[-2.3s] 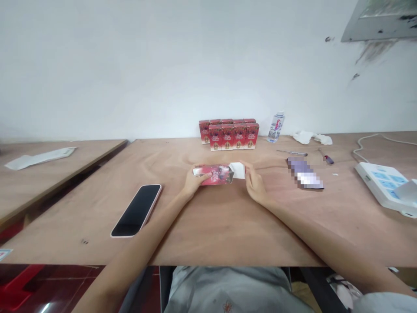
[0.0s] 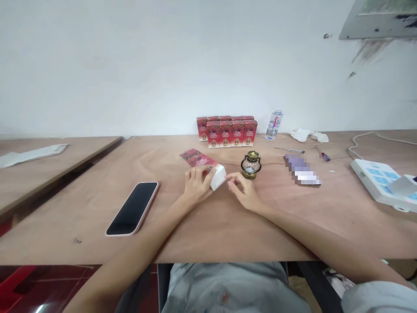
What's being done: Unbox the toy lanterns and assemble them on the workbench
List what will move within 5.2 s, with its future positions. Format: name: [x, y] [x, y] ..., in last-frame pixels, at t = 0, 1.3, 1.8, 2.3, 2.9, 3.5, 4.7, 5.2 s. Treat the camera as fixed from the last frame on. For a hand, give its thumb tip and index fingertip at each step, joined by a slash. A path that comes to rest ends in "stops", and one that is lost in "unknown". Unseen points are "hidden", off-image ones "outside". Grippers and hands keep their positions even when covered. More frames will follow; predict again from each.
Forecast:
red lantern box: [205, 166] [211, 168] [142, 136] [136, 149] [141, 150] stops
small brass toy lantern: [251, 165] [251, 165] [251, 165] [251, 165] [236, 165] [228, 177] [220, 186] [237, 168]
left hand: [213, 181]/[214, 170] [208, 172]/[214, 162] [151, 137]/[151, 135] [157, 150]/[145, 135] [223, 186]/[229, 175] [222, 184]/[220, 185] [206, 172]/[197, 181] [196, 166]/[195, 175]
right hand: [229, 183]/[225, 181] [235, 184]/[219, 181] [234, 184]/[218, 178] [237, 179]/[231, 168] [232, 178]/[237, 166] [232, 185]/[232, 171] [225, 178]/[228, 178] [244, 164]/[246, 167]

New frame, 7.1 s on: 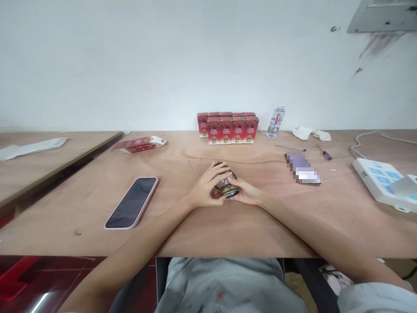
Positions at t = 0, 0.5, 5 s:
small brass toy lantern: [225, 183] [235, 168] [242, 164]
left hand: [227, 196]/[232, 175] [224, 177]/[222, 177] unknown
right hand: [228, 178]/[220, 179] [230, 172]/[229, 168] [237, 166]/[239, 160]

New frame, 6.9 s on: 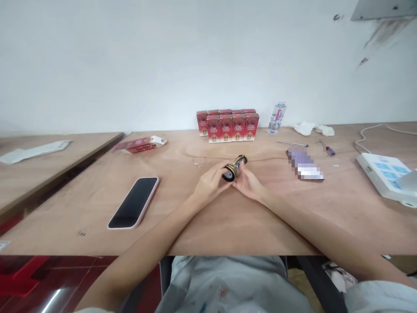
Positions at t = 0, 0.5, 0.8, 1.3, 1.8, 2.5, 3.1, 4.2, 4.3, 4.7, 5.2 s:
small white battery cover: [228, 175] [231, 174] [232, 176] [232, 177] [234, 179] [235, 178] [204, 158] [199, 159] stops
left hand: [231, 181]/[230, 173] [231, 183]/[232, 172] [232, 184]/[233, 175] [232, 183]/[232, 176] [232, 182]/[235, 177] [233, 180]/[234, 178] [203, 154]/[201, 156] [229, 173]/[222, 172] stops
right hand: [238, 162]/[230, 165] [235, 163]/[230, 163] [237, 162]/[231, 165] [235, 168]/[232, 167] [232, 165]/[231, 168] [233, 164]/[230, 168] [243, 157]/[239, 163] [234, 165]/[234, 163] [234, 165]/[234, 163] [231, 168]/[236, 162] [230, 168]/[236, 162]

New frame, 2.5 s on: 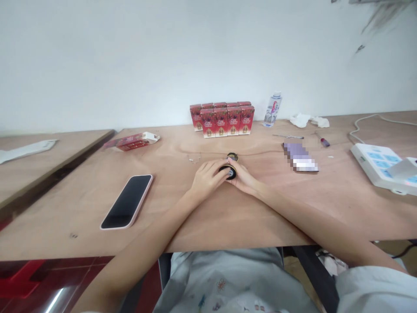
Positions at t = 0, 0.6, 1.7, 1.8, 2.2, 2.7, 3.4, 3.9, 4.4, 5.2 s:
small brass toy lantern: [230, 166] [235, 162] [228, 162] [228, 162] [228, 163] [229, 162] [232, 160] [235, 159] [234, 161] [232, 162]
small white battery cover: [229, 173] [198, 154] [193, 155] stops
left hand: [227, 175]/[229, 173] [197, 150]/[195, 152] [224, 168]/[217, 168] [224, 169]/[218, 168] [225, 170]/[219, 170] [224, 169]/[218, 170] [216, 177]/[221, 170] [216, 177]/[220, 175] [215, 179]/[215, 168] [212, 182]/[215, 171]
right hand: [227, 159]/[225, 163] [238, 151]/[234, 157] [229, 159]/[229, 158] [228, 160]/[229, 158] [226, 163]/[230, 157] [225, 163]/[231, 157] [226, 163]/[236, 156] [228, 161]/[239, 155] [233, 156]/[234, 156] [230, 158]/[231, 158]

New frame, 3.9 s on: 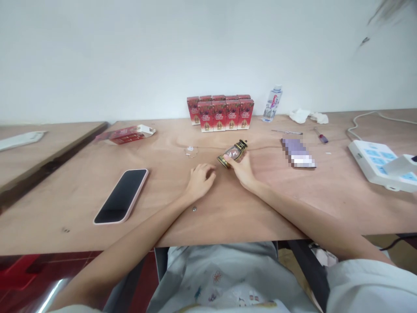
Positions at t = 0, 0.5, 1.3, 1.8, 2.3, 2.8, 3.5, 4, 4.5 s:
small brass toy lantern: [233, 154] [232, 155] [229, 157] [230, 156] [229, 156] [229, 156] [230, 156] [217, 131] [199, 133]
left hand: [213, 172]/[217, 169] [212, 173]/[212, 162] [209, 177]/[212, 165] [197, 215]/[206, 197] [192, 208]/[197, 208] [189, 208]/[189, 206] [190, 207]/[190, 210] [194, 149]/[193, 149] [187, 146]/[190, 146]
right hand: [225, 156]/[237, 149] [231, 150]/[232, 151] [228, 153]/[228, 152] [228, 153]/[229, 153] [227, 154]/[230, 151] [227, 154]/[229, 151] [227, 154]/[230, 152] [211, 135]/[222, 123] [197, 144]/[205, 125]

